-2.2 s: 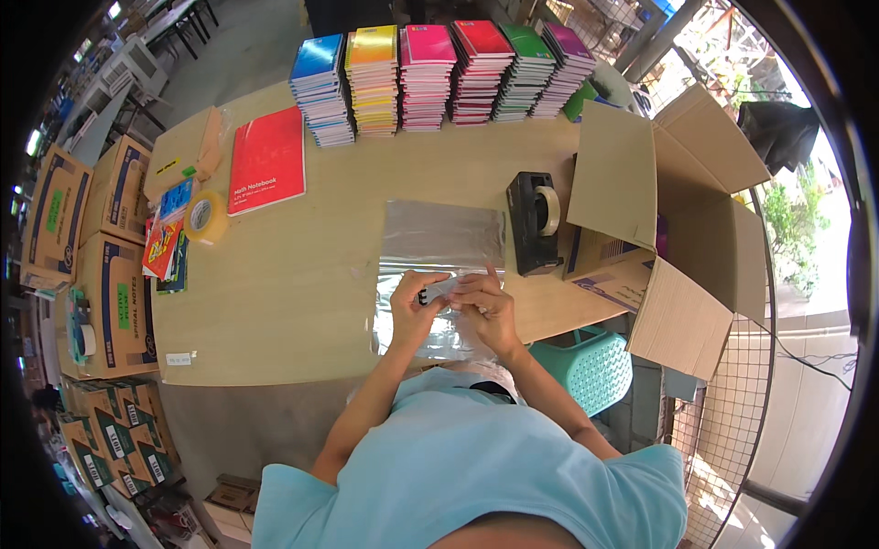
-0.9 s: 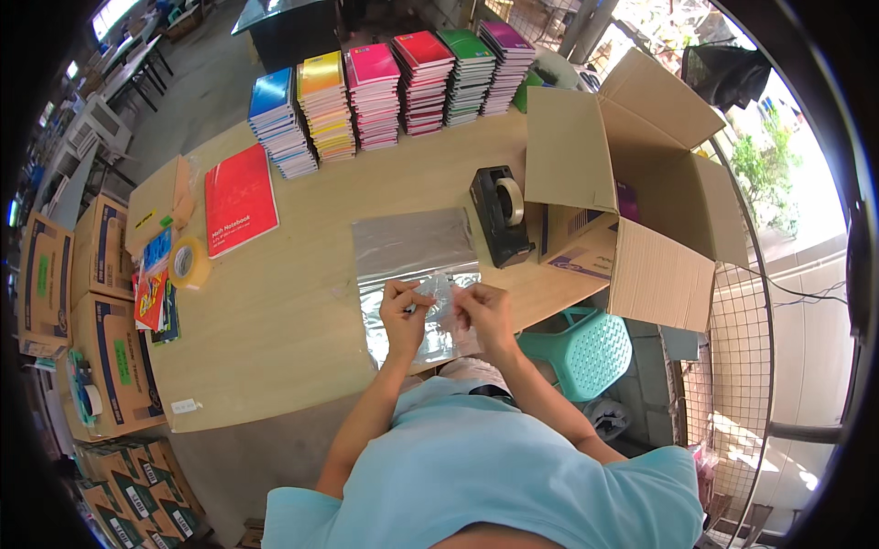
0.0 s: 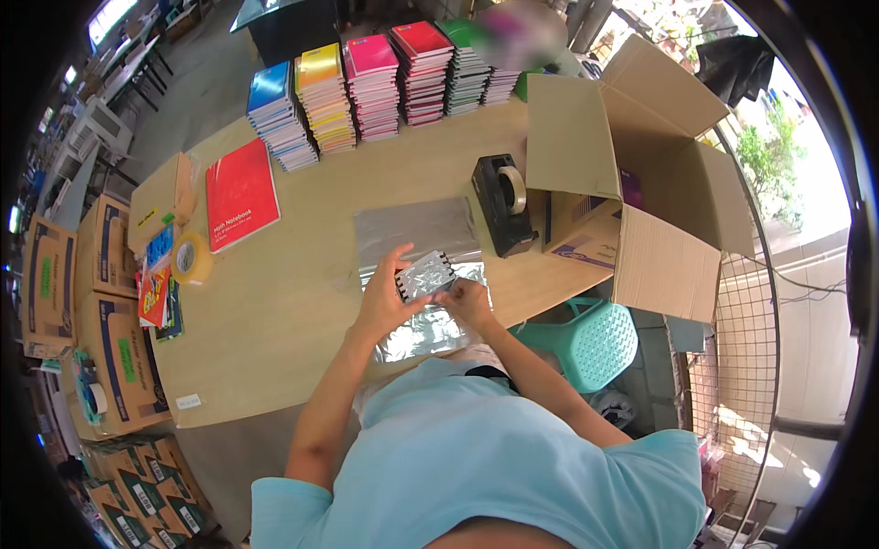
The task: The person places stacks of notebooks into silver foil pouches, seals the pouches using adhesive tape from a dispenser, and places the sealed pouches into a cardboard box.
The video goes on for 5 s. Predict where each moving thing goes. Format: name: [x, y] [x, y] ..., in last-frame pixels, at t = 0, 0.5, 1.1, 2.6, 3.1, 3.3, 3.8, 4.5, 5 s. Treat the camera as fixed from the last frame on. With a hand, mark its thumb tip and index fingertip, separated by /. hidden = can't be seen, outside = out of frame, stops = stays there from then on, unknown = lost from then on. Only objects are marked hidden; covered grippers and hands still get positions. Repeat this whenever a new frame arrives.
plastic-wrapped pack of notebooks: [426, 277] [693, 195] [592, 243] hidden hidden hidden hidden hidden hidden
blue spiral notebook: [269, 86] [269, 86] [269, 86] [257, 98] [364, 167] [360, 168] [349, 166] [319, 172] [401, 191]
yellow spiral notebook: [319, 66] [319, 66] [319, 66] [319, 66] [319, 66] [319, 66] [319, 66] [322, 73] [353, 191]
left hand: [428, 301]/[412, 250] [463, 310]/[453, 260] [429, 343]/[403, 294] [250, 96]/[256, 92] [356, 162]/[348, 148] [355, 161]/[346, 148] [342, 161]/[328, 150] [308, 169]/[294, 160] [327, 189]/[342, 173]
right hand: [438, 295]/[456, 300] [683, 228]/[725, 176] [596, 239]/[597, 235] [444, 66]/[447, 66] [418, 45]/[430, 40] [418, 43]/[431, 37] [334, 59]/[341, 50] [327, 65]/[301, 65] [330, 172]/[312, 173]

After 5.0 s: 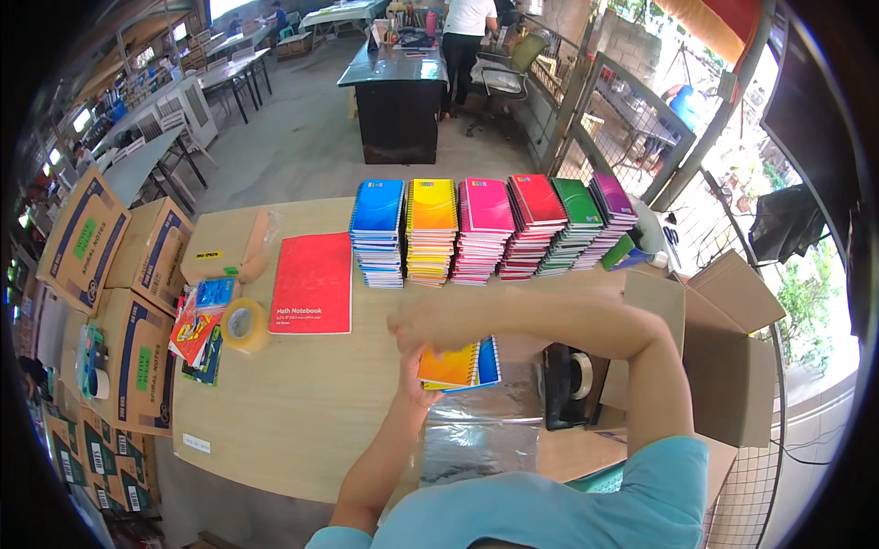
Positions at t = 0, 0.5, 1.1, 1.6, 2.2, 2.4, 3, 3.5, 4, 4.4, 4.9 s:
blue spiral notebook: [488, 362] [469, 334] [485, 299] [501, 322] [521, 349] [516, 340] hidden hidden hidden hidden [496, 472]
yellow spiral notebook: [448, 360] [433, 315] [402, 298] [420, 299] [428, 301] [430, 301] [438, 303] [446, 313] [424, 324] hidden hidden
pink spiral notebook: [485, 205] [483, 197] [433, 282] [462, 307] [511, 347] [508, 338] [506, 328] [468, 287] [438, 298] hidden hidden
red spiral notebook: [537, 199] [537, 199] [537, 199] [541, 202] [478, 344] [474, 339] [474, 323] [462, 363] [457, 371] hidden hidden
green spiral notebook: [577, 202] [577, 202] [577, 202] [577, 202] [577, 202] [579, 199] [546, 215] [488, 331] [471, 335] [446, 423] hidden
purple spiral notebook: [613, 194] [613, 194] [613, 194] [613, 194] [613, 194] [613, 194] [619, 195] [624, 195] [547, 197] [483, 406] hidden
left hand: [420, 343]/[439, 332] [426, 319]/[433, 306] [427, 304]/[440, 290] [448, 306]/[448, 290] [465, 332]/[482, 324] [469, 332]/[479, 324] [465, 311]/[473, 301] [472, 330]/[477, 308] [464, 335]/[454, 312] [453, 388]/[473, 369] [461, 501]/[501, 503]
right hand: [434, 341]/[415, 333] [464, 236]/[484, 213] [457, 314]/[445, 280] [557, 221]/[550, 206] [513, 282]/[500, 275] [590, 209]/[591, 203] [563, 218]/[551, 189] [581, 212]/[590, 205] [585, 209]/[578, 197] [509, 377]/[496, 385] [498, 470]/[471, 440]

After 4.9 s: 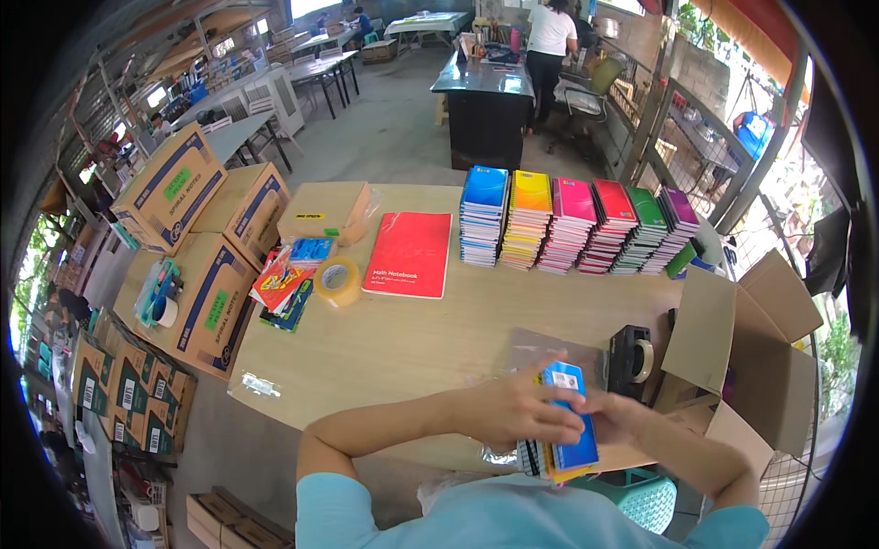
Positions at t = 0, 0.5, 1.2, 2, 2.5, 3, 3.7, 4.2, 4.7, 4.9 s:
blue spiral notebook: [569, 416] [570, 392] [559, 395] [553, 402] [560, 401] [542, 389] stops
clear silvery wrapping sheet: [545, 384] [545, 384] [545, 384] [545, 384] [545, 384] [545, 384] [545, 384] [545, 384] [536, 402] [538, 401]
left hand: [537, 436]/[579, 428] [559, 421]/[554, 361] [554, 418]/[547, 367] [549, 424]/[546, 379] [501, 418]/[502, 356] [496, 419]/[497, 357] [495, 424]/[507, 395] [499, 449]/[497, 442] [505, 449]/[502, 443] [506, 442]/[502, 438]
right hand: [575, 404]/[549, 385] [559, 417]/[584, 376] [547, 419]/[573, 376] [541, 414]/[571, 386] [550, 395]/[561, 371] [535, 386]/[547, 359] [561, 417]/[560, 416] [530, 460]/[540, 446] [536, 451]/[540, 447] [540, 452]/[545, 451]

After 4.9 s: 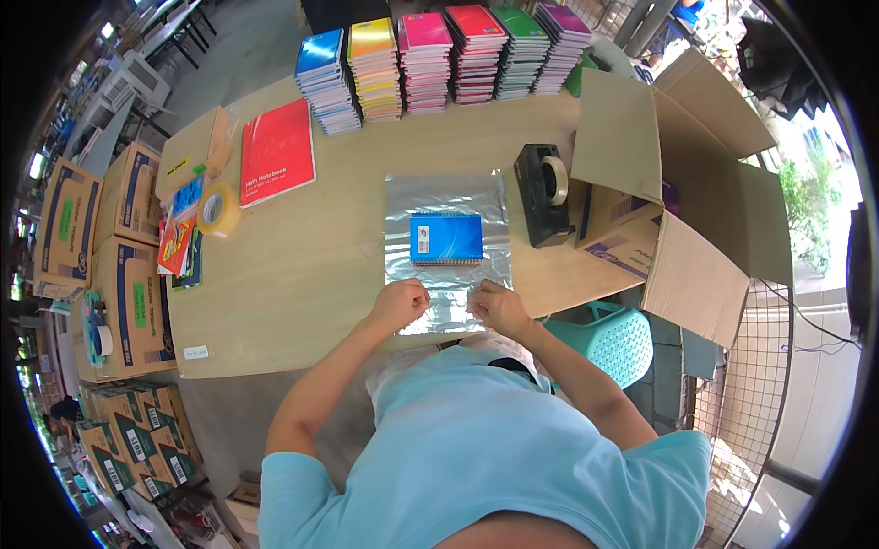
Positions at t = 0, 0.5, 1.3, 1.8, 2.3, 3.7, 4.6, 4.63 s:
clear silvery wrapping sheet: [446, 254] [447, 251] [447, 234] stops
left hand: [429, 308]/[423, 306] [435, 303]/[424, 295] [416, 263]/[425, 254] [469, 291]/[464, 252] [472, 302]/[465, 262] [471, 304]/[466, 263] [473, 297]/[466, 258] [474, 295]/[465, 257]
right hand: [469, 310]/[475, 307] [470, 318]/[472, 305] [477, 265]/[460, 243] [485, 227]/[491, 224] [431, 213]/[458, 225] [452, 190]/[451, 185] stops

